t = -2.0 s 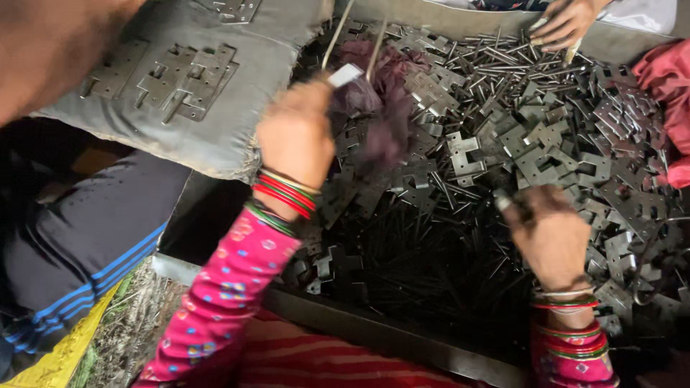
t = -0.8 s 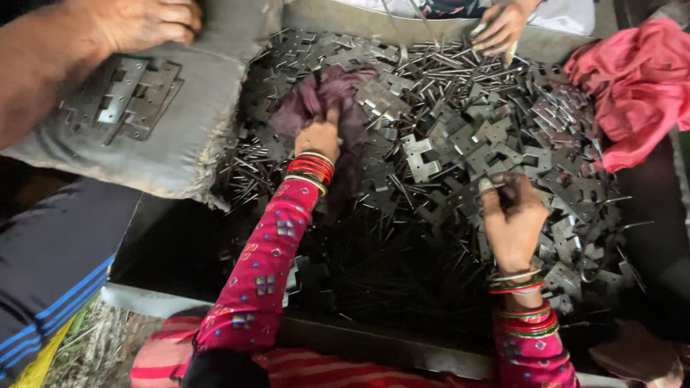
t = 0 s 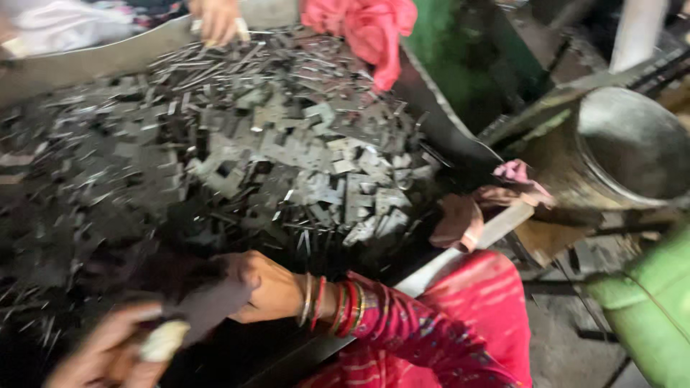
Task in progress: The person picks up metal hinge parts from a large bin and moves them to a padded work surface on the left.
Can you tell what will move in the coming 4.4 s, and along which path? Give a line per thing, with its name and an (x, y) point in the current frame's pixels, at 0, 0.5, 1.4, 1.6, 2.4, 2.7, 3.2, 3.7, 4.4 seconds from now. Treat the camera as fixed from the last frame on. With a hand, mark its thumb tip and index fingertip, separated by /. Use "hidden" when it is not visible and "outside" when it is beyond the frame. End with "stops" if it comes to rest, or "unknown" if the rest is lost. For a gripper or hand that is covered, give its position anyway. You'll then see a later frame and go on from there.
dark purple cloth: (183, 296) (215, 266) (106, 282) (122, 281) (32, 359) (109, 359) (305, 303) (307, 291) (244, 331)
pinkish-brown rag: (474, 210) (474, 210) (409, 207) (433, 187) outside hidden hidden hidden hidden
left hand: (169, 337)/(168, 299) (155, 319)/(114, 278) (176, 285)/(153, 260) (136, 302)/(110, 282) (65, 331)/(14, 312) (127, 326)/(98, 299) (223, 353)/(204, 285) (230, 299)/(202, 279) (284, 332)/(282, 310)
right hand: (219, 309)/(196, 279) (234, 271)/(225, 241) (422, 216)/(437, 180) (464, 186)/(476, 175) outside outside (328, 273)/(319, 231) (353, 265)/(343, 249) (292, 321)/(288, 269)

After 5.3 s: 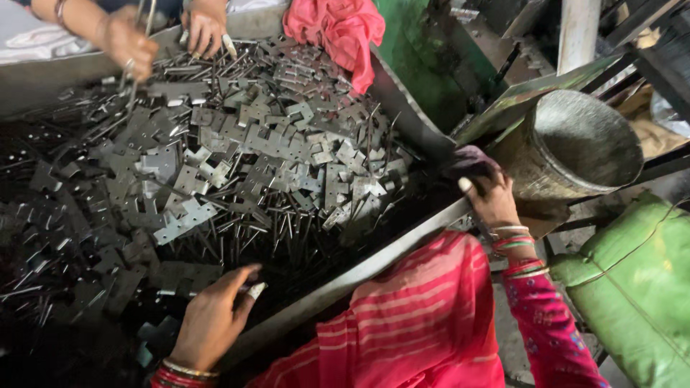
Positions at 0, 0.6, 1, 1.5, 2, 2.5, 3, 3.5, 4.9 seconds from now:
dark purple cloth: (466, 164) (495, 185) (440, 214) stops
steel hinge leaf: hidden hidden hidden (155, 264) (160, 264) (133, 256) (160, 254) outside hidden
steel hinge leaf: hidden hidden (393, 194) (383, 182) (282, 277) (335, 222) (165, 256) outside hidden
left hand: (254, 294)/(256, 263) (256, 292)/(258, 264) (89, 277)/(74, 261) (202, 289)/(202, 270) (129, 266)/(142, 252) (119, 265)/(129, 249) (149, 282)/(149, 248) outside (177, 260)/(173, 249)
right hand: (463, 187)/(471, 177) (436, 183)/(449, 172) (385, 217)/(389, 202) (394, 161)/(388, 174) (294, 287)/(298, 273) (328, 200)/(322, 196) (282, 273)/(281, 244) (348, 240)/(341, 217) (287, 278)/(272, 266)

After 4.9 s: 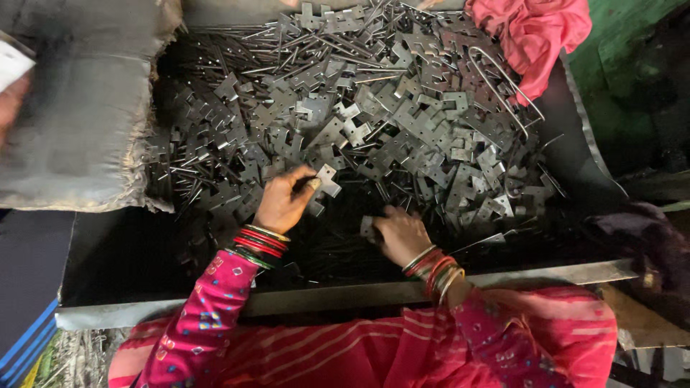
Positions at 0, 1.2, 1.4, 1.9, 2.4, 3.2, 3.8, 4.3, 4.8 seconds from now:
steel hinge leaf: (322, 185) (30, 107) (20, 121) (20, 121) (20, 121) (20, 121) hidden hidden hidden
steel hinge leaf: (372, 227) (47, 110) (46, 114) (40, 127) (40, 127) (40, 127) hidden hidden hidden
steel hinge leaf: hidden hidden hidden (292, 134) (287, 149) (300, 158) (331, 163) (161, 70) (33, 126)
steel hinge leaf: hidden (399, 158) (396, 160) (416, 187) (339, 190) (397, 179) (336, 165) (160, 73) (38, 132)
steel hinge leaf: hidden hidden hidden hidden hidden hidden hidden (411, 149) (432, 138)
left hand: (315, 184)/(313, 174) (52, 138)/(30, 120) (119, 131)/(87, 103) (299, 166)/(306, 130) (259, 130)/(272, 134) (288, 136)/(291, 135) (323, 174)/(324, 149) (155, 112)/(149, 66) (229, 114)/(221, 106)
right hand: (387, 241)/(378, 225) (393, 186)/(394, 167) (399, 179)/(396, 167) (437, 157)/(405, 161) (332, 207)/(342, 192) (392, 172)/(384, 170) (359, 185)/(364, 165) (395, 159)/(404, 147) (457, 126)/(446, 135)

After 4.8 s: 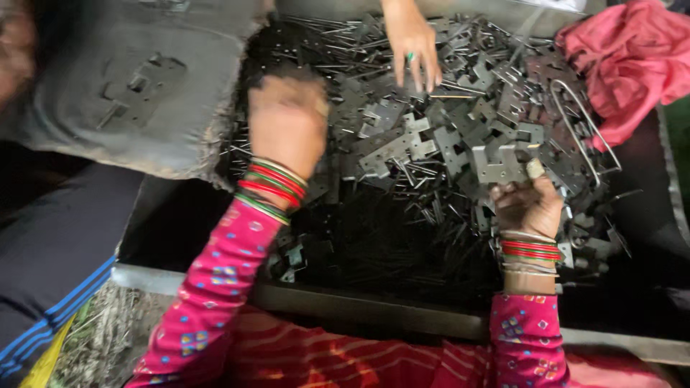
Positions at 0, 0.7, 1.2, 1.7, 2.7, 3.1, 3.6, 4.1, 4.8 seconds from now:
steel hinge leaf: hidden (437, 128) (391, 197) (389, 187) (141, 57) (141, 89) stops
steel hinge leaf: (502, 167) (468, 187) (438, 199) (450, 212) (151, 69) (156, 81) (161, 95) stops
steel hinge leaf: hidden hidden hidden hidden (391, 160) (391, 160) (391, 162) (393, 169) (377, 140)
steel hinge leaf: hidden hidden hidden hidden hidden (500, 185) (518, 202) (413, 200) (508, 185)
left hand: (315, 107)/(310, 98) (450, 169)/(453, 160) (383, 199)/(379, 186) (395, 189)/(399, 183) (131, 77)/(120, 46) (193, 55)/(184, 41) (363, 182)/(365, 159) (386, 167)/(383, 159) (359, 127)/(370, 127)
right hand: (537, 161)/(522, 167) (461, 191)/(471, 191) (431, 214)/(444, 200) (457, 190)/(448, 180) (488, 212)/(503, 191) (488, 200)/(509, 185) (559, 168)/(529, 167) (412, 214)/(418, 195) (487, 176)/(488, 174)

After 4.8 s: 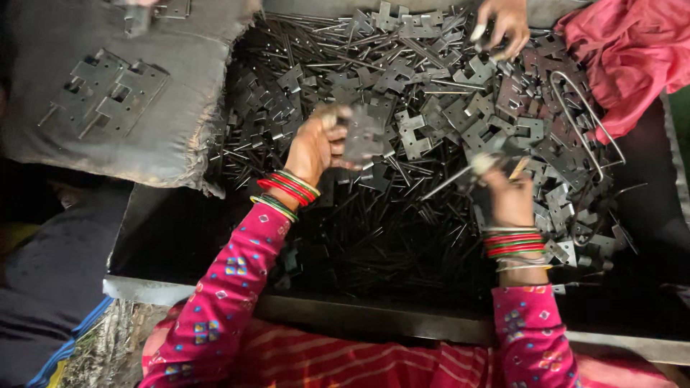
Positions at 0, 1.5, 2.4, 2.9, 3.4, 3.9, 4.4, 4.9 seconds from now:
steel hinge leaf: (361, 135) (322, 90) (69, 71) (69, 71) (69, 71) hidden hidden hidden
steel hinge leaf: (496, 172) (328, 91) (79, 83) (79, 83) hidden hidden hidden hidden
steel hinge leaf: hidden hidden hidden (354, 148) (369, 152) (384, 174) (119, 61) (112, 93)
steel hinge leaf: hidden hidden (484, 175) (506, 173) (454, 156) (391, 178) (125, 65) (129, 98)
steel hinge pin: (447, 182) hidden (57, 112) (57, 112) hidden hidden hidden hidden
steel hinge pin: hidden hidden hidden hidden (421, 167) (334, 154) (227, 139) (93, 119)
left hand: (340, 122)/(353, 121) (302, 131)/(309, 96) (339, 129)/(338, 115) (366, 168)/(356, 159) (347, 157)/(338, 135) (386, 191)/(371, 170) (141, 67)/(132, 61) (340, 141)/(327, 136)
right hand: (475, 164)/(476, 162) (461, 184)/(492, 178) (476, 182)/(487, 174) (512, 159)/(495, 151) (437, 157)/(438, 151) (416, 166)/(384, 173) (456, 195)/(482, 178) (470, 172)/(473, 158)

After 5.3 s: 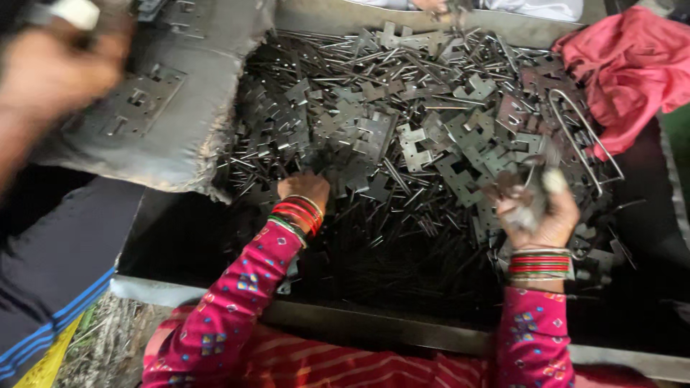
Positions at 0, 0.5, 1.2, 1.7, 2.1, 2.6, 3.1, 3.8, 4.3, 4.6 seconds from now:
steel hinge leaf: (313, 172) (343, 189) (348, 167) (378, 196) (364, 173) (218, 72) (127, 92) stops
steel hinge leaf: (525, 203) (401, 172) (410, 174) (395, 198) (382, 178) (215, 75) (153, 105) hidden hidden hidden
steel hinge leaf: hidden hidden hidden hidden hidden hidden hidden (414, 144) (374, 224) (351, 149)
steel hinge leaf: hidden hidden hidden hidden hidden (464, 173) (464, 171) (445, 169) (445, 167) (487, 180)
left hand: (315, 193)/(316, 191) (355, 180)/(345, 161) (336, 171)/(345, 154) (394, 208)/(390, 183) (364, 185)/(366, 167) (212, 116)/(206, 85) (332, 147)/(322, 129) (411, 161)/(420, 151) (380, 220)/(373, 204) (337, 158)/(337, 137)
right hand: (555, 173)/(534, 170) (399, 185)/(411, 172) (403, 178)/(410, 164) (405, 177)/(390, 178) (449, 196)/(470, 177) (448, 194)/(463, 175) (450, 180)/(456, 163) (439, 171)/(451, 161) (433, 175)/(450, 168) (493, 146)/(477, 150)

